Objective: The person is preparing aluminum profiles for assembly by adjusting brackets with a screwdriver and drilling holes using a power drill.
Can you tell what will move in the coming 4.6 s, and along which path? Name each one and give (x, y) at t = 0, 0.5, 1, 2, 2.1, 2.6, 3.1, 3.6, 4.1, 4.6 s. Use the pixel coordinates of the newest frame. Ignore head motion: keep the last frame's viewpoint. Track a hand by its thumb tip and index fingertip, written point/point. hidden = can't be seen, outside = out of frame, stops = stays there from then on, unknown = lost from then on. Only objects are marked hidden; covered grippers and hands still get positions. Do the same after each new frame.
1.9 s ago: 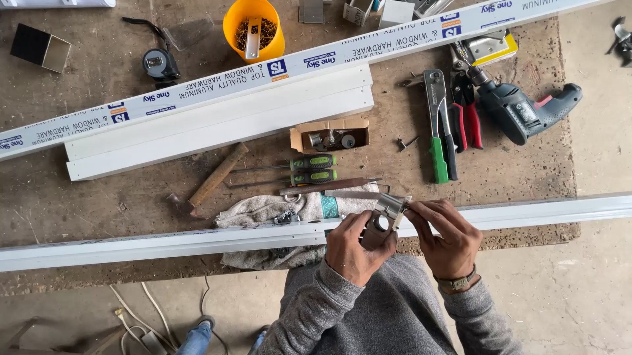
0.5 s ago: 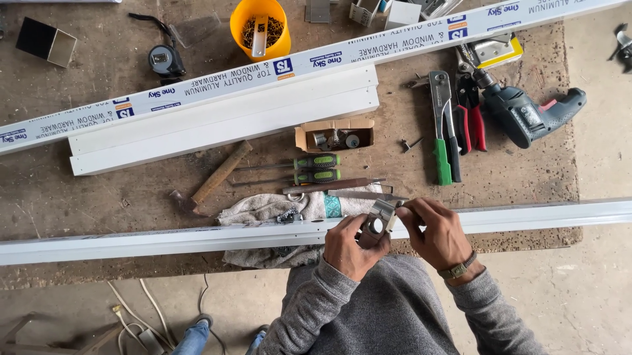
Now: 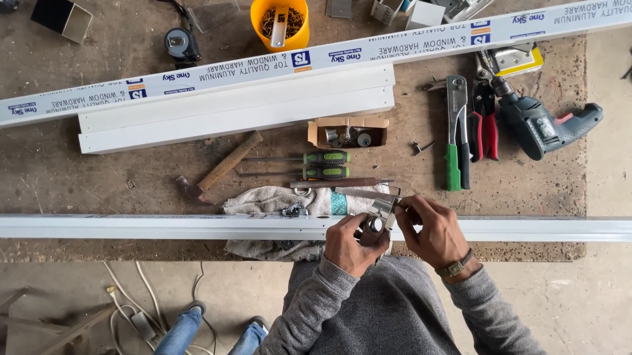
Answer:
silver metal lock bracket: (379, 215) (367, 225) (338, 209) (358, 193) (358, 192) (357, 191) (353, 190) (338, 202) stops
left hand: (393, 231)/(373, 227) (374, 222)/(361, 217) (338, 204)/(332, 201) (373, 200)/(345, 190) (371, 200)/(344, 187) (371, 201)/(344, 189) (368, 205)/(339, 194) (348, 211)/(323, 204) stops
right hand: (399, 211)/(399, 210) (397, 188)/(400, 198) (377, 169)/(377, 167) (376, 222)/(377, 223) (378, 223)/(379, 223) (379, 223)/(378, 224) (374, 230)/(373, 228) (363, 237)/(361, 230) (363, 239)/(360, 239) (365, 234)/(363, 234)

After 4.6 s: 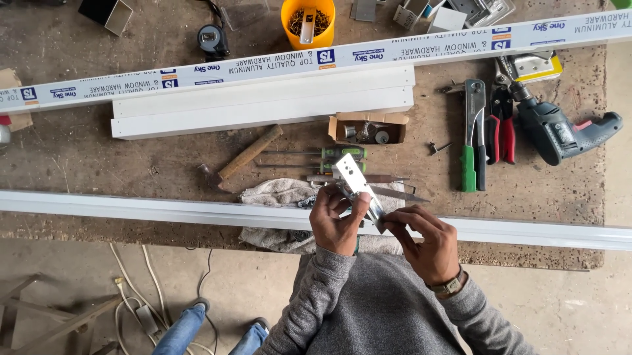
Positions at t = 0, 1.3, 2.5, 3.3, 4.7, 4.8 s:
silver metal lock bracket: (357, 187) (375, 194) (370, 197) (299, 214) (311, 170) (316, 166)
long green and black screwdriver: (320, 167) (320, 167) (320, 167) (320, 167) (423, 244) (430, 241)
left hand: (366, 196)/(345, 190) (389, 211)/(366, 187) (386, 213)/(356, 193) (310, 222)/(289, 215) (308, 177)/(301, 161) (315, 174)/(314, 162)
right hand: (384, 219)/(383, 219) (405, 217)/(407, 209) (395, 219)/(393, 214) (333, 232)/(332, 229) (445, 259)/(445, 237) (451, 256)/(451, 233)

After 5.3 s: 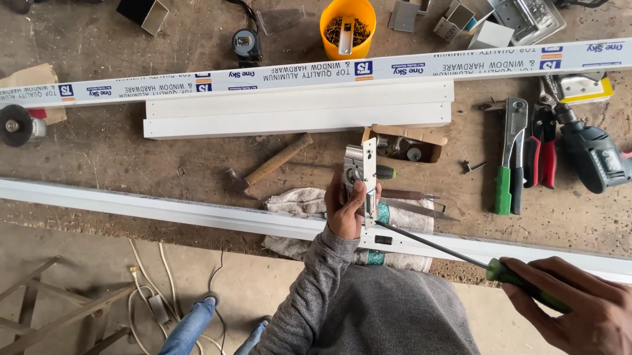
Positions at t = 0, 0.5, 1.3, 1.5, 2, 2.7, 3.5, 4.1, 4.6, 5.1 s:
silver metal lock bracket: (361, 178) (365, 178) (368, 172) (371, 172) (375, 172) (377, 173) (380, 172) (380, 172) (384, 173) (378, 173)
long green and black screwdriver: (484, 266) (488, 262) (497, 248) (500, 251) (511, 250) (510, 248) (515, 250) (508, 250) stops
left hand: (364, 190)/(352, 166) (368, 182)/(367, 167) (372, 181)/(368, 164) (375, 182)/(371, 167) (377, 184)/(370, 165) (380, 180)/(376, 165) (384, 180)/(379, 163) (384, 181)/(379, 163) (387, 182)/(382, 167) (381, 180)/(375, 166)
right hand: (509, 284)/(510, 259) (522, 286)/(514, 253) (566, 295)/(569, 247) (598, 273)/(572, 253) (591, 291)/(579, 240) (571, 287)/(582, 245) (577, 289)/(599, 263) (607, 259)/(577, 248) (602, 263)/(578, 251) (584, 274)/(570, 253)

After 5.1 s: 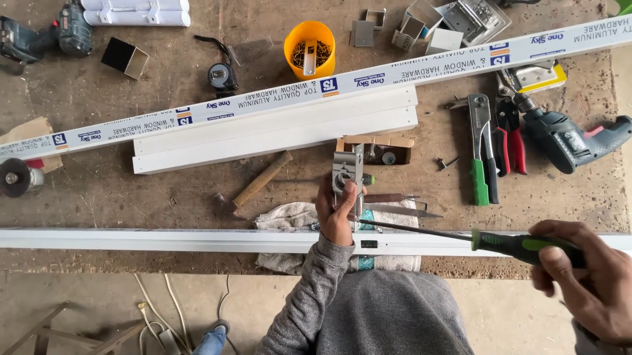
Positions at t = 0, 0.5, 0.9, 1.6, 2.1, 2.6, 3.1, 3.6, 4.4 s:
silver metal lock bracket: (349, 178) (350, 182) (356, 199) (364, 200) (363, 202) (364, 196) (377, 203) stops
long green and black screwdriver: (473, 239) (470, 244) (519, 230) (518, 226) (519, 223) (510, 228) (525, 225) (520, 234) (517, 230)
left hand: (351, 184)/(346, 172) (351, 190)/(345, 176) (354, 199)/(348, 173) (368, 202)/(365, 175) (367, 207)/(355, 167) (373, 207)/(354, 166) (390, 217)/(369, 171) (386, 218)/(372, 175) (386, 217)/(376, 171)
right hand: (547, 250)/(535, 231) (523, 273)/(523, 242) (591, 278)/(600, 246) (589, 270)/(600, 241) (584, 267)/(598, 245) (568, 287)/(590, 239) (585, 268)/(610, 240) (598, 261)/(606, 252) (617, 239)/(579, 237)

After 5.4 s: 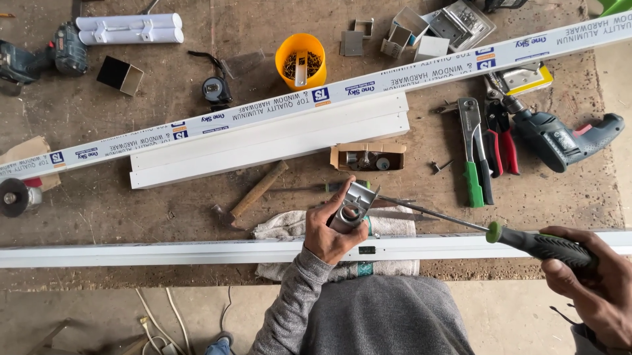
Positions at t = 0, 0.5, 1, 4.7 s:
silver metal lock bracket: (353, 207) (337, 205) (335, 216) hidden
long green and black screwdriver: (489, 231) (466, 230) (461, 244) hidden
left hand: (363, 222)/(349, 177) (347, 219)/(333, 179) (343, 234)/(334, 190) outside
right hand: (544, 264)/(545, 236) (511, 260)/(510, 236) (497, 277)/(491, 241) unknown

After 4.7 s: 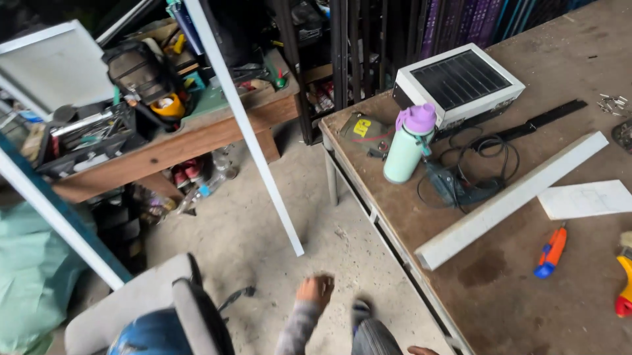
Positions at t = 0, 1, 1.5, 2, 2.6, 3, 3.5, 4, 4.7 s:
dark olive CAT pouch: (361, 129) (355, 148) outside outside hidden outside hidden hidden hidden
left hand: (332, 280)/(330, 289) (355, 170)/(355, 162) unknown

